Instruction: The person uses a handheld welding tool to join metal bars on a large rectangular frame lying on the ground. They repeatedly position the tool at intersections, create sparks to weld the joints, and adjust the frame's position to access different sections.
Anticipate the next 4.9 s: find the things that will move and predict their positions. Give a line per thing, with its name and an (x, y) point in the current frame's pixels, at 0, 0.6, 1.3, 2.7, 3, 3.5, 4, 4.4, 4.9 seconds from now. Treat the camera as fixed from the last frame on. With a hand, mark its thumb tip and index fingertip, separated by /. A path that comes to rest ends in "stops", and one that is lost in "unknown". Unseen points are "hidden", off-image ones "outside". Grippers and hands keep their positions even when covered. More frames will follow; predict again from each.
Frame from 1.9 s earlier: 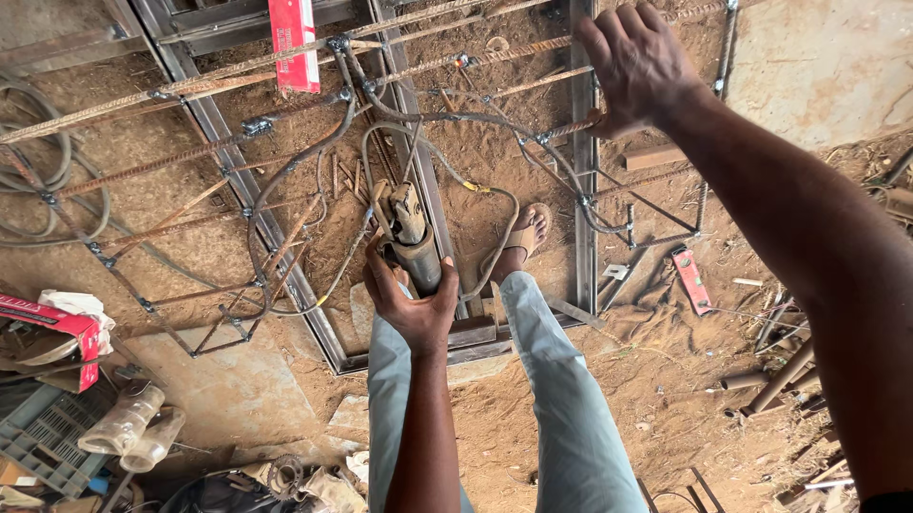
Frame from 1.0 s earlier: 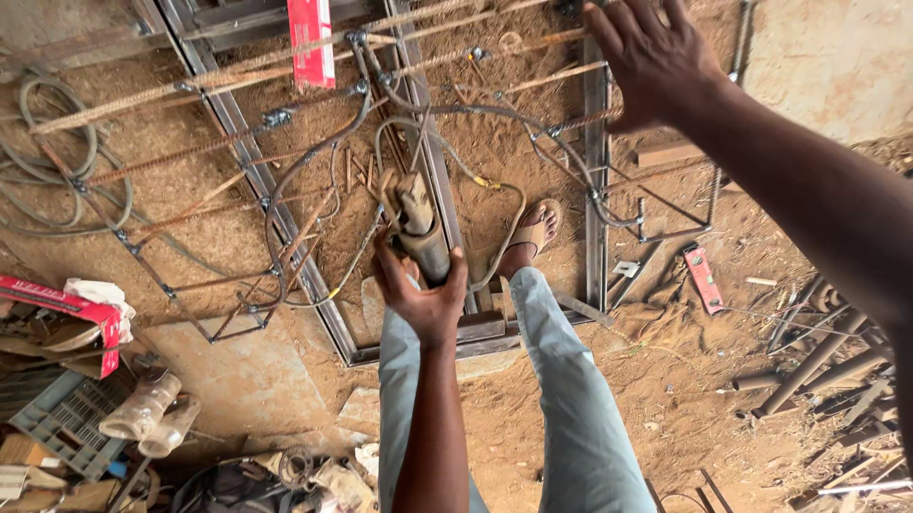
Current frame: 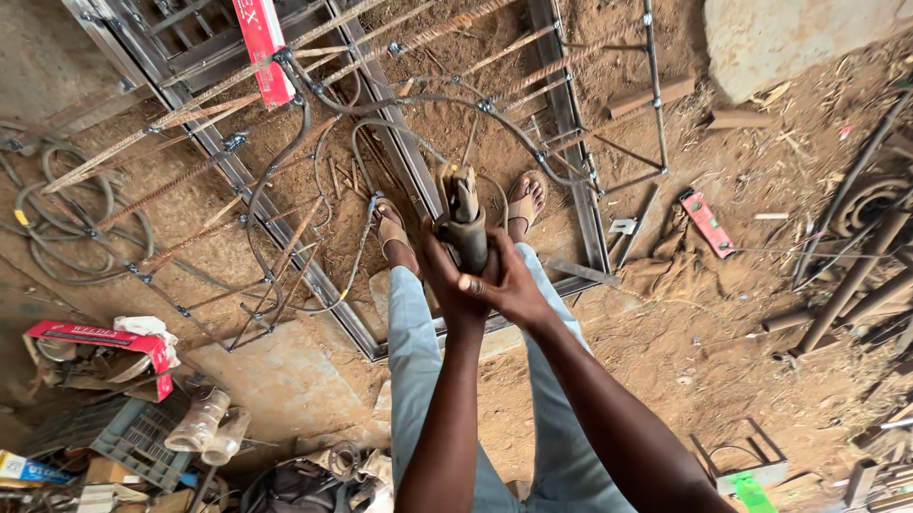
welding electrode holder: (465, 224) (546, 178) (686, 23) (671, 4) (669, 7) (685, 40) (464, 143) (447, 113) (446, 111)
left hand: (494, 247)/(430, 224) (538, 236)/(511, 188) (618, 159)/(610, 75) (619, 143)/(604, 63) (616, 146)/(596, 73) (607, 165)/(599, 96) (465, 203)/(455, 180) (461, 175)/(440, 148) (463, 176)/(442, 150)
right hand: (458, 282)/(473, 232) (519, 217)/(552, 176) (614, 73)/(660, 58) (601, 60)/(649, 47) (603, 57)/(652, 41) (604, 90)/(662, 61) (461, 191)/(492, 148) (441, 153)/(472, 124) (446, 150)/(475, 131)

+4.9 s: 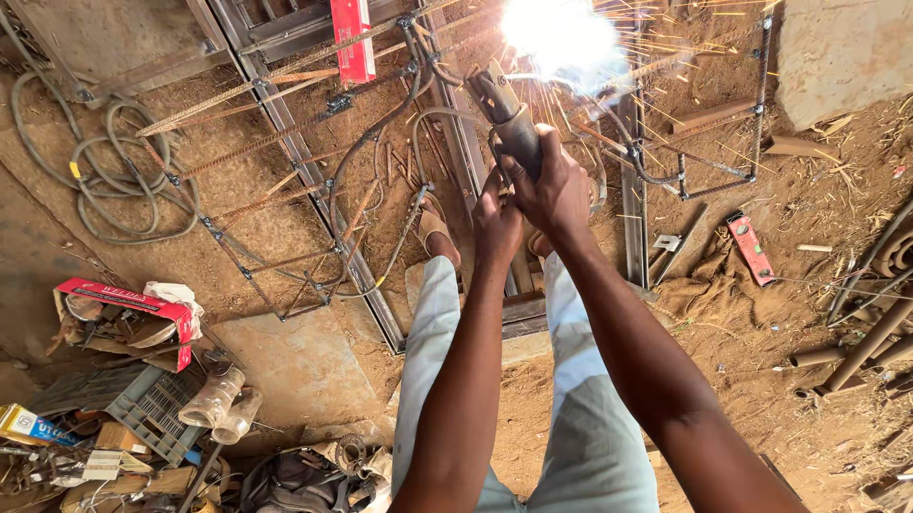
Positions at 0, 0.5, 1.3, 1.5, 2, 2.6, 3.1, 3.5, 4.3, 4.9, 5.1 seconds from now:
welding electrode holder: (508, 121) (509, 116) (506, 121) (501, 117) (500, 112) (507, 117) (512, 131) (535, 251) (611, 282) (601, 246) (576, 239)
left hand: (515, 185)/(496, 158) (518, 181)/(503, 155) (518, 177)/(498, 144) (516, 187)/(498, 148) (520, 182)/(507, 155) (518, 192)/(498, 146) (526, 191)/(515, 161) (527, 289)/(529, 275) (466, 273)/(459, 258) (423, 219)/(420, 218) (404, 203)/(397, 198)
right hand: (506, 159)/(537, 142) (507, 153)/(534, 136) (505, 156)/(534, 125) (501, 156)/(533, 123) (503, 154)/(532, 131) (508, 154)/(537, 118) (515, 168)/(544, 133) (534, 279)/(550, 243) (618, 303)/(633, 270) (598, 277)/(617, 242) (574, 269)/(592, 241)

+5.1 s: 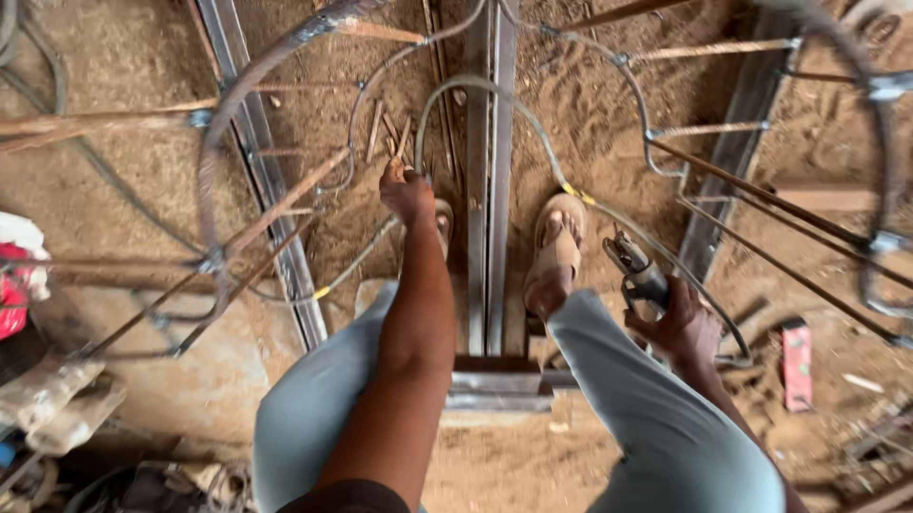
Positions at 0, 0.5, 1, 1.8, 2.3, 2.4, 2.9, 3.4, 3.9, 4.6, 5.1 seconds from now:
welding electrode holder: (639, 274) (594, 197) (587, 173) (614, 203) (620, 180) (629, 163) (597, 83) (275, 205) (281, 96) (139, 162) (37, 199)
left hand: (402, 164)/(394, 155) (434, 82)/(436, 82) (435, 80)/(417, 68) (438, 59)/(425, 53) (424, 56)/(422, 51) (429, 74)/(425, 70) (450, 102)/(431, 72) (363, 151)/(350, 102) (349, 229)/(365, 155) (274, 273)/(252, 204) (280, 314)/(222, 237)
right hand: (626, 315)/(663, 282) (571, 233)/(609, 196) (561, 214)/(598, 188) (575, 212)/(616, 196) (579, 199)/(623, 176) (582, 192)/(629, 167) (565, 171)/(605, 79) (314, 283)/(292, 153) (338, 183)/(328, 75) (242, 194)/(166, 125) (108, 190)/(22, 155)

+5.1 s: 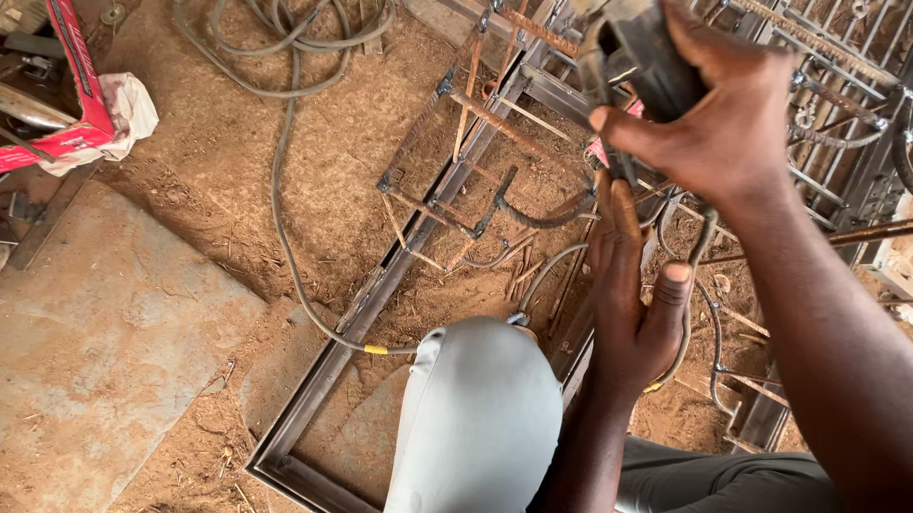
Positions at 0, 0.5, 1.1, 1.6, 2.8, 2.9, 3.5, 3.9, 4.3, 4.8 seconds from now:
welding electrode holder: (642, 50) (602, 52) (631, 51) outside outside outside outside outside outside outside
left hand: (679, 270)/(614, 191) (679, 267)/(598, 184) (699, 256)/(604, 163) (684, 153)/(605, 82) (634, 189)/(577, 90) (641, 188)/(577, 93) (642, 193)/(569, 95) (638, 189)/(569, 92) (636, 184)/(564, 89) (640, 185)/(573, 91)
right hand: (610, 96)/(642, 35) (588, 117)/(630, 18) (602, 70)/(617, 44) (603, 50)/outside (586, 54)/(609, 5) (591, 56)/(602, 3) (586, 67)/(606, 15) (573, 69)/(591, 17) (575, 55)/(581, 7) (574, 48)/(599, 6)

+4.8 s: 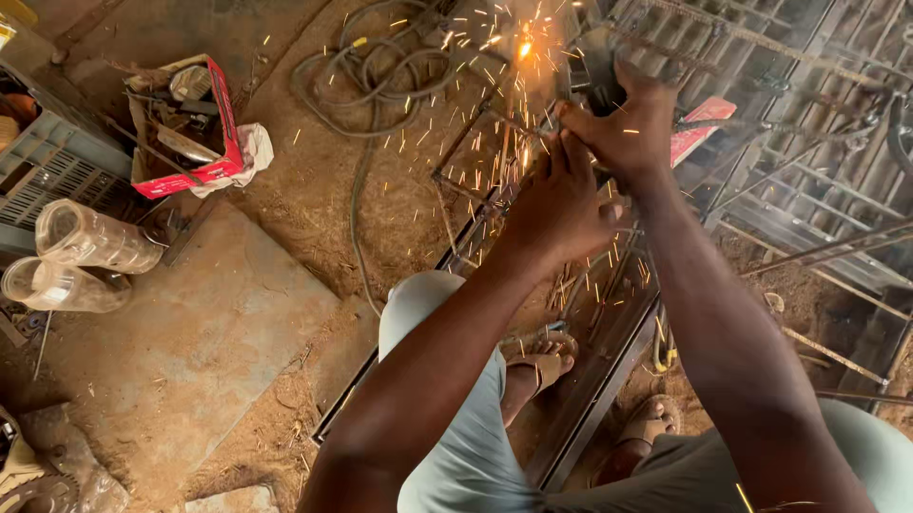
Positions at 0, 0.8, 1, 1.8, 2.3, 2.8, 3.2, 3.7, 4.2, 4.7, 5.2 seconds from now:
welding electrode holder: (589, 60) (590, 62) (600, 57) (593, 61) (594, 58) (668, 48) (744, 86) (762, 46) (736, 39) (680, 57) (642, 96)
left hand: (617, 209)/(570, 136) (617, 208)/(566, 127) (616, 211)/(569, 126) (617, 211)/(580, 149) (614, 210)/(569, 125) (659, 218)/(619, 122) (723, 225)/(677, 123) (783, 182)/(719, 85) (729, 111)/(692, 48) (652, 149)/(641, 94) (601, 176)/(601, 122)
right hand: (569, 105)/(590, 76) (575, 108)/(584, 75) (579, 97)/(595, 73) (576, 107)/(581, 67) (589, 103)/(594, 62) (638, 72)/(665, 65) (707, 96)/(741, 86) (718, 67)/(762, 53) (736, 34)/(716, 2) (676, 104)/(687, 74) (641, 125)/(659, 105)

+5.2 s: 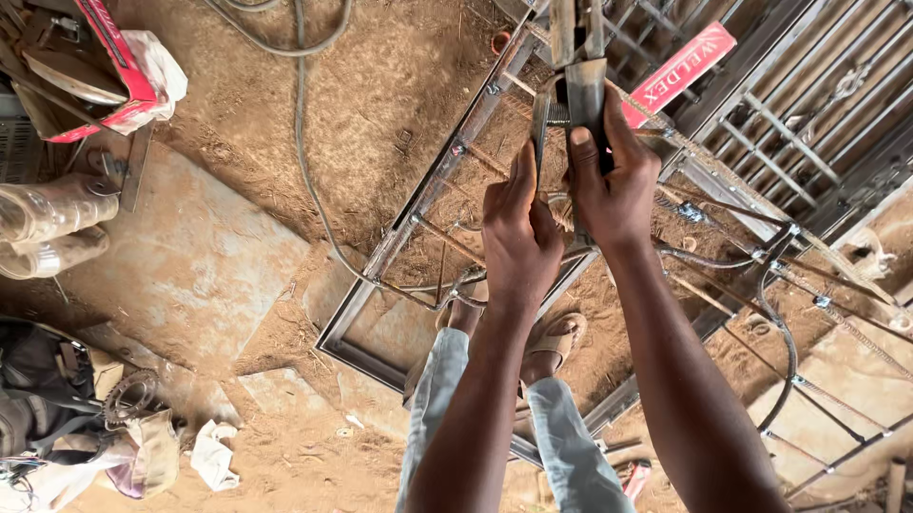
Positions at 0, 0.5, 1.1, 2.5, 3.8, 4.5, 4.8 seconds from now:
welding electrode holder: (583, 83) (579, 87) (582, 76) (570, 115) (420, 324) (422, 315) (419, 316)
left hand: (529, 201)/(526, 137) (532, 200)/(533, 161) (530, 195)/(524, 147) (521, 229)/(509, 173) (423, 346)/(414, 332) stops
right hand: (580, 126)/(609, 80) (579, 133)/(607, 92) (576, 122)/(607, 81) (566, 163)/(587, 118) (425, 354)/(427, 316) (432, 349)/(433, 312) (430, 348)/(434, 310)

